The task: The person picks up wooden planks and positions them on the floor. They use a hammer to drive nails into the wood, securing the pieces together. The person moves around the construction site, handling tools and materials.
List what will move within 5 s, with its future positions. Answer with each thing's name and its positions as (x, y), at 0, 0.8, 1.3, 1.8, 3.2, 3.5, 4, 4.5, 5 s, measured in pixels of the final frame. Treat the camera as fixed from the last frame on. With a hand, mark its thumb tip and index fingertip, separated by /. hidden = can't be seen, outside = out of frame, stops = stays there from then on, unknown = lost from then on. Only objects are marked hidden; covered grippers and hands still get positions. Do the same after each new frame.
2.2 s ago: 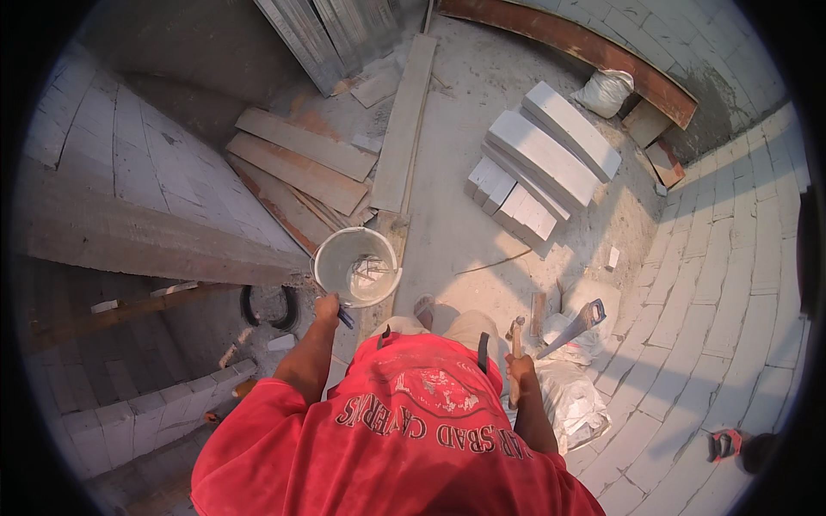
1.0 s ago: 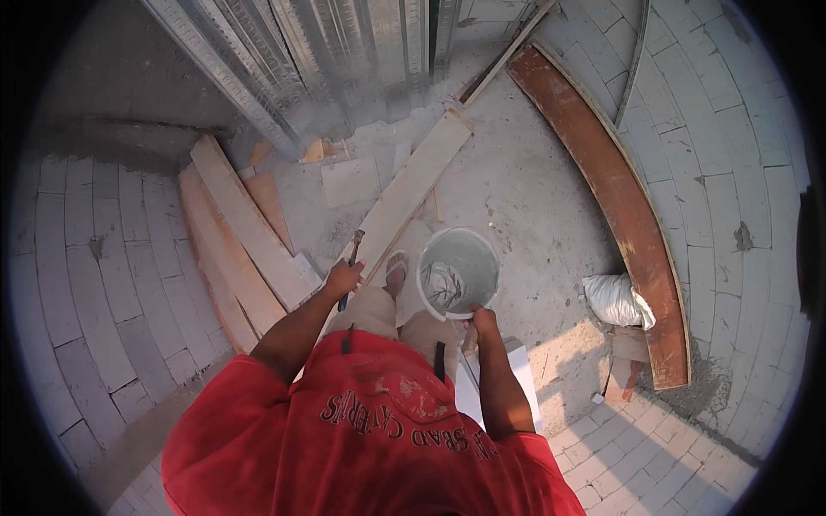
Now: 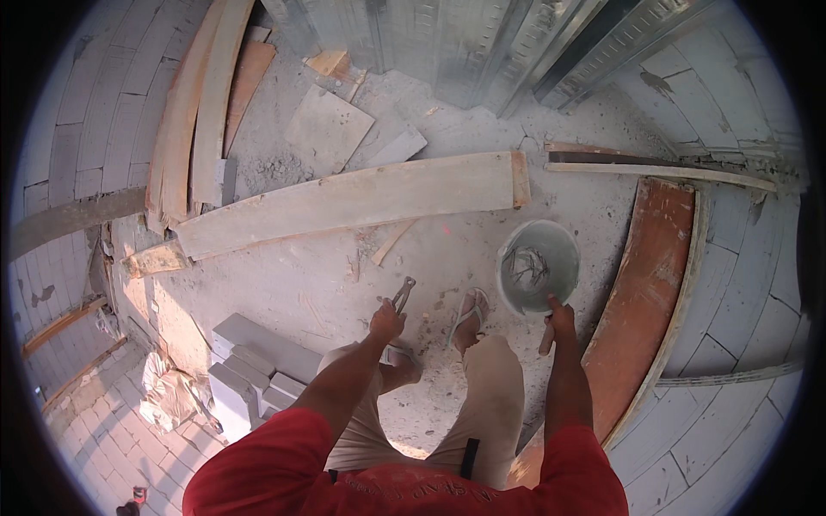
grey-green plastic bucket: (538, 267) (535, 286) stops
shorter pale wooden plank: (351, 200) (334, 187) (332, 197) (333, 211) (313, 214) (310, 222) (320, 270) (326, 272) (347, 254)
longer orange-stained wooden plank: (157, 259) (157, 259) (168, 295) (287, 224) (266, 224) (271, 235) (290, 249) (296, 260) (295, 282)
left hand: (403, 316)/(387, 305) (369, 218)/(369, 222) (336, 214)/(350, 217) (329, 225)/(330, 231) (367, 197)/(360, 187) (372, 233)/(371, 211) (346, 283)/(333, 264) (351, 284)/(338, 271) (297, 299)/(300, 292)
right hand: (550, 292)/(548, 303) (511, 171)/(512, 135) (525, 185)/(512, 153) (521, 187)/(512, 167) (447, 196)/(458, 169) (432, 218)/(438, 191) (449, 239)/(441, 199) (451, 252)/(447, 231) (463, 266)/(453, 256)

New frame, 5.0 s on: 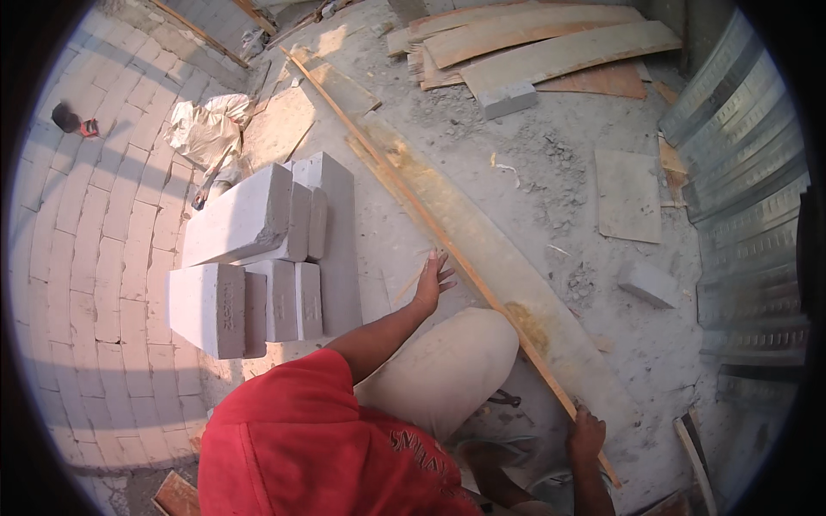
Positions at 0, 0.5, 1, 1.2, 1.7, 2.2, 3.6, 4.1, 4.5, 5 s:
shorter pale wooden plank: (497, 264) (497, 264) (497, 264) (513, 302) (547, 319) (547, 313) (543, 289) stops
longer orange-stained wooden plank: (443, 239) (500, 251) (565, 247) (580, 267) (580, 282) (561, 266) (549, 244) stops
left hand: (440, 254)/(438, 252) (486, 228)/(466, 217) (533, 193)/(522, 195) (528, 195)/(523, 199) (519, 204)/(515, 205) (497, 217)/(497, 216) (465, 410)/(482, 385) (681, 342)/(680, 275) (784, 145)/(751, 124) unknown
right hand: (574, 425)/(580, 410) (607, 413)/(611, 401) (631, 372)/(650, 379) (569, 397)/(550, 405) (615, 408)/(607, 412) (641, 388)/(628, 398) (621, 409)/(619, 415) outside outside/(444, 508) outside

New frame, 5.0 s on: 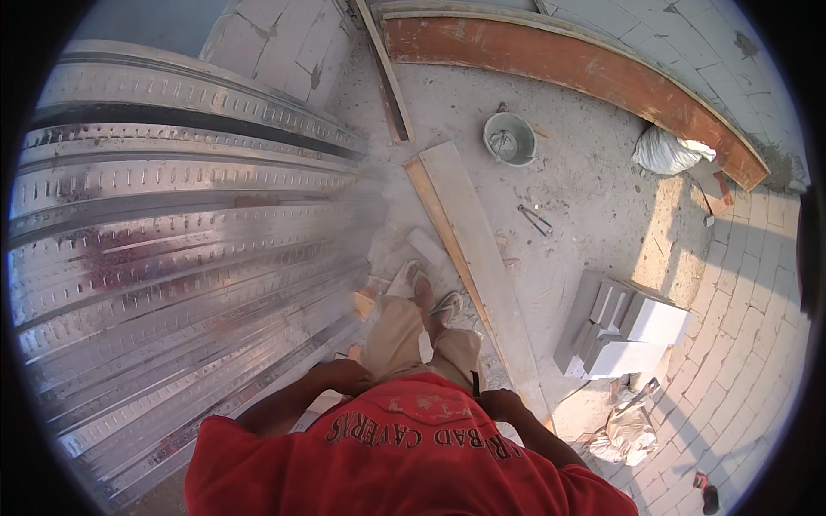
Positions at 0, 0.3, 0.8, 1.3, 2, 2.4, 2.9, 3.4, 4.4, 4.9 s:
shorter pale wooden plank: (487, 264) (487, 264) (487, 264) (471, 239) (479, 224) (479, 224) (483, 229) (485, 237) (477, 219) (476, 211)
longer orange-stained wooden plank: (469, 281) (469, 281) (469, 281) (469, 281) (460, 246) (460, 240) (460, 248) (463, 256) (454, 242) (453, 237)
left hand: (368, 391)/(364, 388) (366, 381)/(356, 373) (399, 189)/(393, 188) (424, 145)/(417, 145) (428, 138)/(431, 138) (432, 138)/(439, 137) (434, 142)/(439, 142) (431, 138)/(436, 141) (434, 150)/(434, 148) (431, 146)/(438, 151)
right hand: (475, 407)/(485, 406) (446, 422)/(452, 422) (455, 277)/(475, 261) (460, 256)/(477, 232) (486, 248)/(491, 233) (485, 248)/(491, 234) (478, 251)/(486, 236) (482, 252)/(487, 241) (512, 146)/(515, 144) (512, 145)/(514, 144)

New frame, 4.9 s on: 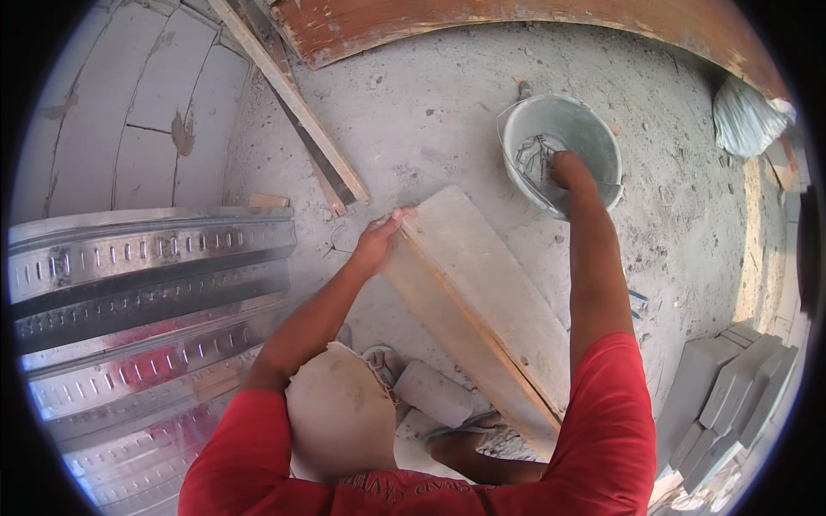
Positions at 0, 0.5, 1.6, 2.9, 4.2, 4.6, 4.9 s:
grey-green plastic bucket: (560, 155) (560, 155) (560, 155) (560, 155) (502, 133) (499, 152) (499, 152)
wooden-handled hammer: (525, 90) (525, 90) (525, 90) (525, 90) (525, 90) (566, 114) (561, 123)
shorter pale wooden plank: (516, 310) (540, 338) (553, 350) (552, 360) (539, 335) (525, 312) (530, 314)
longer orange-stained wooden plank: (480, 359) (464, 351) (476, 354) (519, 392) (510, 380) (491, 354) (496, 363)
steel nail: hidden (457, 228) hidden (426, 236) (440, 235) stops
left hand: (396, 210)/(416, 215) (410, 212)/(419, 212) (419, 216)/(423, 214) (426, 232)/(423, 231) (422, 241)/(418, 242) stops
right hand: (559, 166)/(561, 163) (445, 219)/(445, 216) (492, 218)/(502, 219) (591, 292)/(600, 274) (571, 148)/(561, 152) (567, 136)/(576, 104) (565, 141)/(576, 127)

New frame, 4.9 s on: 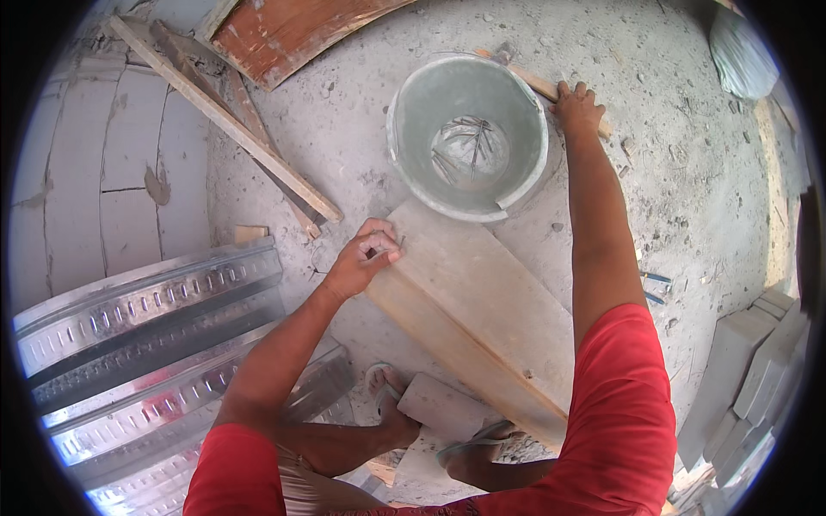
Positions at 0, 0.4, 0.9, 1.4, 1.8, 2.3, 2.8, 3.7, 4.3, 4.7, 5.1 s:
grey-green plastic bucket: (467, 137) (467, 137) (541, 97) stops
wooden-handled hammer: (545, 88) (577, 128) (615, 144) (524, 295) (466, 302) (450, 315) (506, 292) (500, 295) (496, 297) (494, 298) (462, 297)
shorter pale wooden plank: (529, 322) (524, 320) (523, 326) (558, 365) (559, 370) (558, 369) (568, 357) (565, 356) (559, 365) (562, 368) (570, 369)
longer orange-stained wooden plank: (493, 381) (490, 382) (489, 380) (482, 386) (479, 390) (477, 388) (494, 382) (492, 371) (485, 380) stops
left hand: (397, 257)/(396, 255) (399, 253)/(396, 252) (400, 245)/(401, 243) (401, 245)/(401, 244) (403, 245)/(403, 244) (403, 245)/(404, 245) (390, 221)/(395, 220) (399, 214)/(395, 210) (395, 219)/(403, 201) stops
right hand: (554, 108)/(565, 90) (554, 125)/(558, 140) (583, 134)/(596, 153) (503, 312)/(513, 291) (461, 324)/(495, 278) (454, 327)/(480, 277) (496, 313)/(511, 289) (488, 319)/(510, 290) (487, 322)/(507, 290) (482, 322)/(505, 291) (458, 319)/(485, 280)

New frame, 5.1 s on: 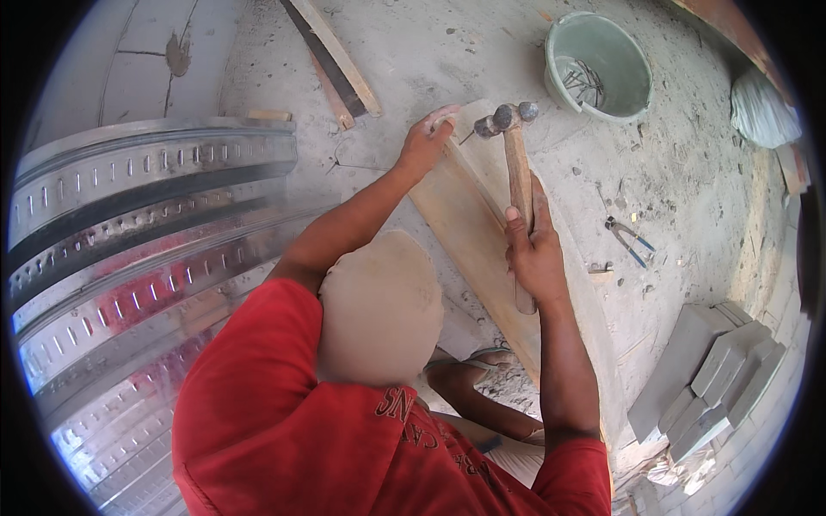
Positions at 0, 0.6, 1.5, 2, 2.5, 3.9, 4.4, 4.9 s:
wooden-handled hammer: (520, 193) (525, 190) (525, 153) (524, 214) (519, 203) (552, 188) (576, 191) (540, 191)
shorter pale wooden plank: (581, 290) (580, 290) (549, 273) (570, 291) (569, 290) (580, 294) (577, 296) (573, 291)
longer orange-stained wooden plank: (503, 297) (501, 287) (505, 286) (492, 283) stops
right hand: (515, 211)/(534, 187) (515, 210)/(537, 184) (520, 151)/(534, 134) (520, 226)/(540, 204) (518, 214)/(538, 189) (547, 203)/(580, 173) (555, 207)/(594, 186) (530, 213)/(568, 184)

